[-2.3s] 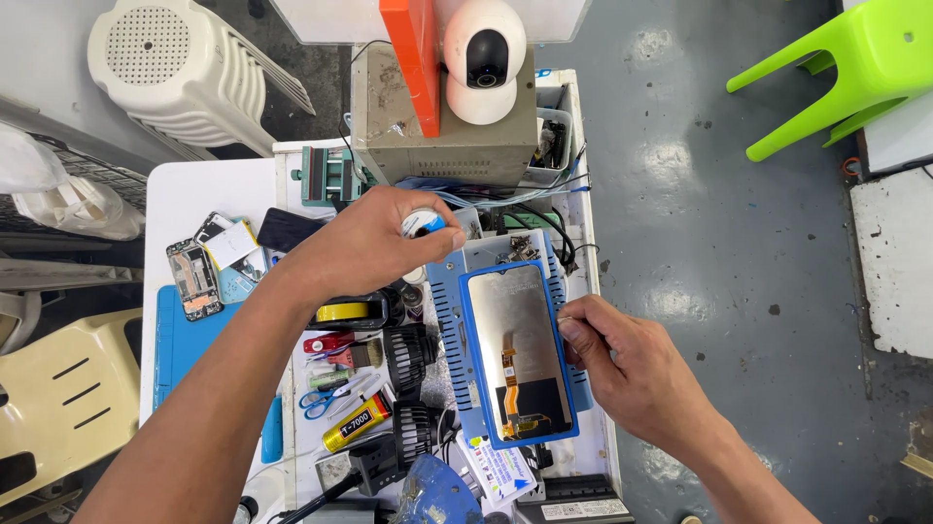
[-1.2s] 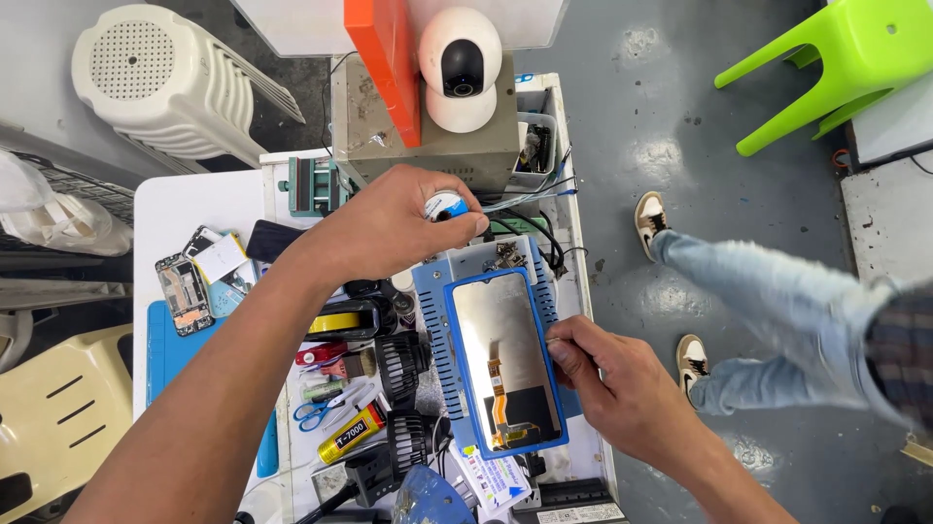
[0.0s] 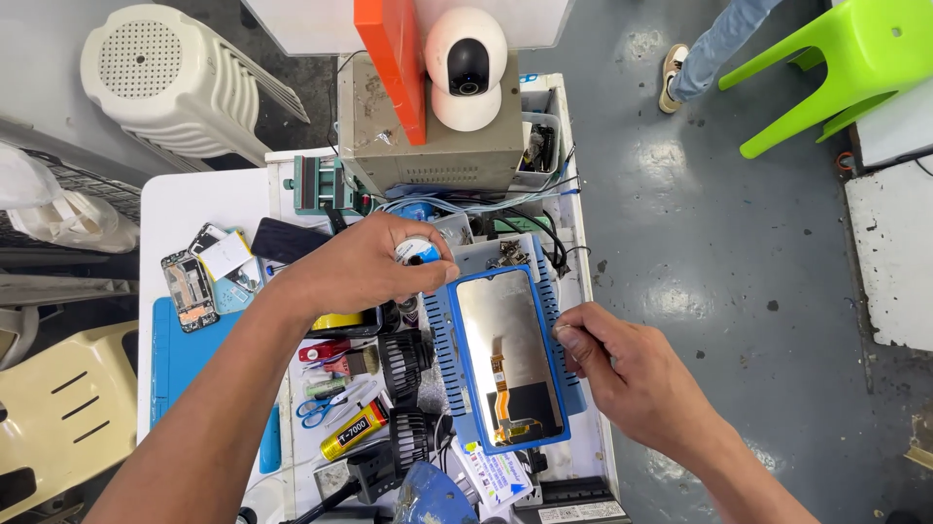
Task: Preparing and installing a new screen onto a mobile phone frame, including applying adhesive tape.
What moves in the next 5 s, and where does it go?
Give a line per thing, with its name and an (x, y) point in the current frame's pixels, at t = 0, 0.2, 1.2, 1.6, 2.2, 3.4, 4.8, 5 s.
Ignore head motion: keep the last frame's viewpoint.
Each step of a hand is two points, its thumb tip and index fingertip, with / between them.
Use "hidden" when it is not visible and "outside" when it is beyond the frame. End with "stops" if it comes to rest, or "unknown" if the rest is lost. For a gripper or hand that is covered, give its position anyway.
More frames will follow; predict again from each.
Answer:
small wire spool with blue and white label: (417, 252) (409, 258) (435, 244) (444, 244) (418, 251) (388, 275) (361, 252) (346, 311)
small folded beige paper wad: hidden hidden hidden hidden hidden hidden (629, 330) (623, 358)
left hand: (457, 272)/(445, 282) (450, 278)/(439, 288) (476, 262)/(461, 273) (480, 263)/(474, 275) (458, 270)/(451, 281) (429, 292)/(423, 304) (413, 266)/(408, 278) (407, 321)/(409, 330)
right hand: (569, 336)/(564, 346) (563, 331)/(561, 345) (569, 368)/(563, 381) (573, 377)/(567, 388) (573, 355)/(566, 364) (566, 319)/(563, 329) (630, 343)/(619, 313) (623, 365)/(598, 360)

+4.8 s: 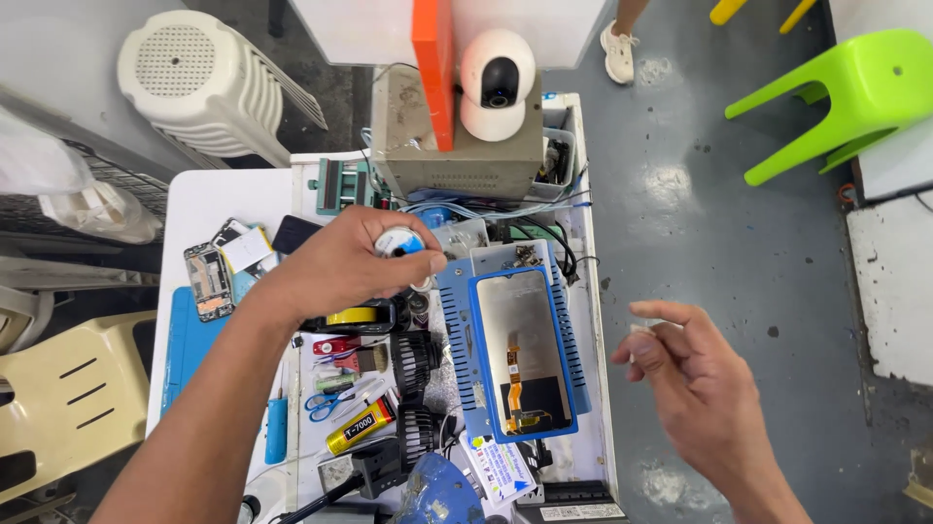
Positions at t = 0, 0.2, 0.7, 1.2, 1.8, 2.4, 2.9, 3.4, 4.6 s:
small wire spool with blue and white label: (399, 245) (389, 294) outside outside outside outside outside outside outside
small folded beige paper wad: (640, 330) (637, 350) outside outside hidden hidden hidden hidden hidden
piece of white tissue: hidden hidden hidden hidden hidden hidden (209, 499) outside outside
left hand: (446, 259)/(439, 271) (444, 305)/(443, 315) outside outside outside outside outside outside outside
right hand: (640, 342)/(631, 315) (637, 356)/(613, 352) outside/(562, 521) outside outside/(250, 512) (316, 381)/(301, 384) (188, 489)/(211, 483) outside outside

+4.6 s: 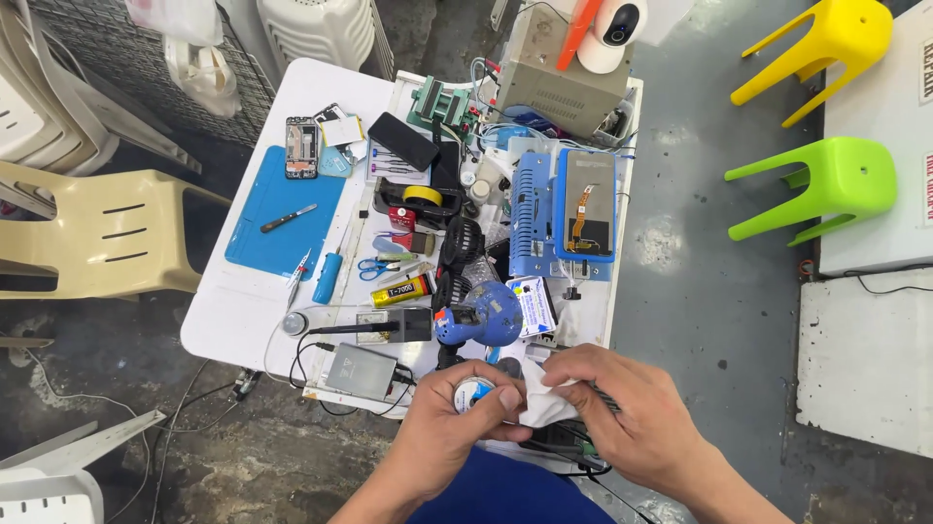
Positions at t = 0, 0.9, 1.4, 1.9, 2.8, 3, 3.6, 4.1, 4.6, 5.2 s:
small wire spool with blue and white label: (474, 394) (498, 406) (480, 382) (508, 384) (503, 388) (510, 389) (540, 382) (530, 376) (559, 380) (530, 361)
piece of white tissue: (542, 399) (551, 403) (532, 382) (549, 351) (556, 366) (560, 384) (570, 359) (577, 364) (581, 362) (607, 372)
left hand: (516, 390)/(516, 401) (533, 398)/(534, 387) (519, 367)/(524, 372) (541, 377)/(544, 372) (545, 386)/(542, 380) (547, 399)/(540, 402) (571, 394)/(567, 375) (555, 376)/(546, 349) (584, 384)/(592, 353) (527, 351)/(531, 343)
right hand: (565, 382)/(551, 380) (558, 392)/(550, 392) (544, 388)/(531, 373) (558, 361)/(561, 345) (572, 368)/(569, 358) (574, 382)/(565, 375) (571, 373)/(563, 352) (591, 359)/(573, 349) (570, 377)/(574, 353) (614, 361)/(602, 359)

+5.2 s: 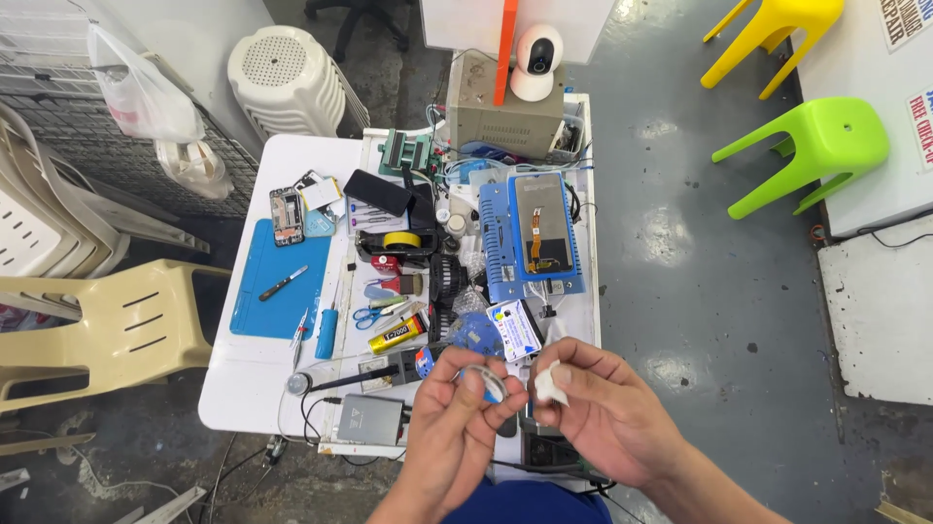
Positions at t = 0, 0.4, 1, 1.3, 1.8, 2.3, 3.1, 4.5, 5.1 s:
small wire spool with blue and white label: (483, 384) (521, 388) (513, 395) (513, 400) (500, 387) (515, 406) (548, 413) (505, 371) (462, 206)
piece of white tissue: (550, 384) (557, 371) (567, 351) (569, 362) (563, 403) (589, 410) (620, 330) (604, 304) (557, 165)
left hand: (477, 375)/(483, 367) (534, 387)/(529, 379) (515, 404)/(515, 375) (510, 405)/(512, 385) (495, 389)/(498, 369) (520, 406)/(536, 375) (530, 415)/(575, 381) (538, 356)/(530, 370) (499, 196)/(493, 202)
right hand: (554, 372)/(544, 372) (528, 425)/(514, 402) (576, 363)/(568, 332) (575, 362)/(558, 349) (570, 387)/(552, 380) (589, 391)/(574, 405) (618, 313)/(607, 328) (606, 293)/(588, 301) (556, 149)/(545, 152)

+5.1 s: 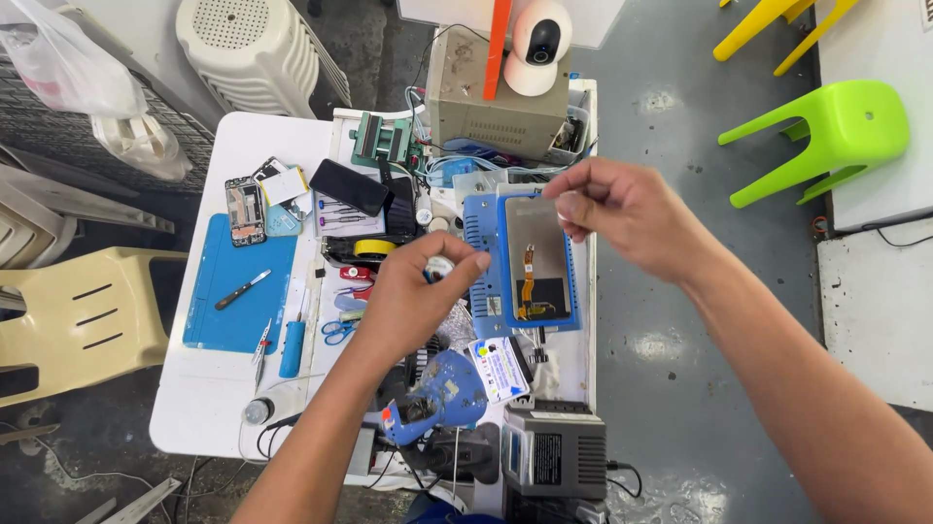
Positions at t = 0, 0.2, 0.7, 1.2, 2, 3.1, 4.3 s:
small wire spool with blue and white label: (439, 269) (444, 232) (449, 217) (453, 218) (466, 248) (454, 260) (461, 236)
left hand: (486, 259)/(479, 264) (482, 216)/(483, 224) (483, 205)/(486, 213) (485, 204)/(487, 213) (484, 227)/(489, 241) (475, 242)/(479, 259) (481, 220)/(485, 241)
right hand: (562, 199)/(547, 197) (537, 149)/(537, 170) (535, 141)/(539, 168) (539, 141)/(542, 167) (551, 159)/(556, 183) (543, 173)/(541, 188) (567, 172)/(569, 193)

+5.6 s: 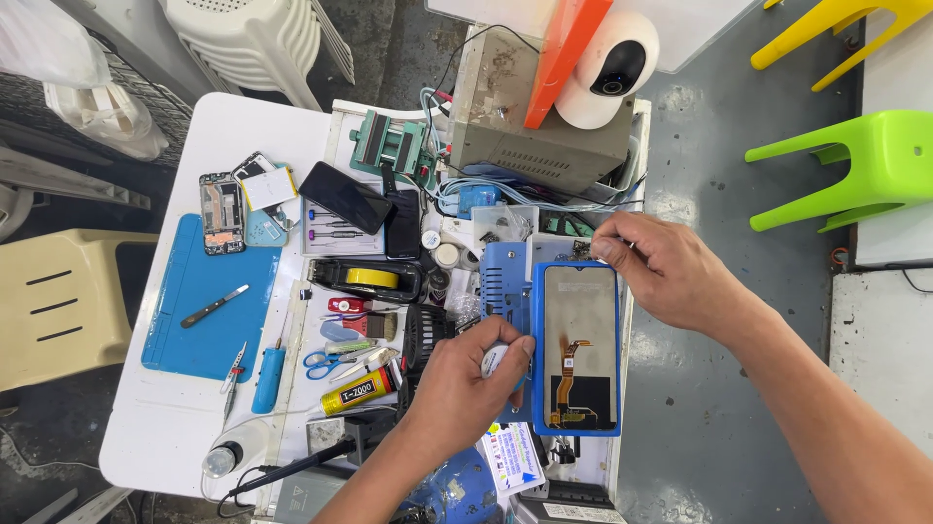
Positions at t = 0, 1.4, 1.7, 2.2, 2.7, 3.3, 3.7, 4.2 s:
small wire spool with blue and white label: (496, 360) (499, 331) (501, 319) (503, 311) stops
left hand: (527, 345)/(523, 366) (523, 313)/(526, 337) (527, 300)/(527, 325) (531, 291)/(530, 314) stops
right hand: (602, 243)/(604, 256) (632, 247)/(631, 265) (643, 251)/(640, 271) (655, 258)/(646, 279) (660, 241)/(653, 259) (654, 249)/(646, 268) (659, 263)/(648, 284) (661, 254)/(656, 272)

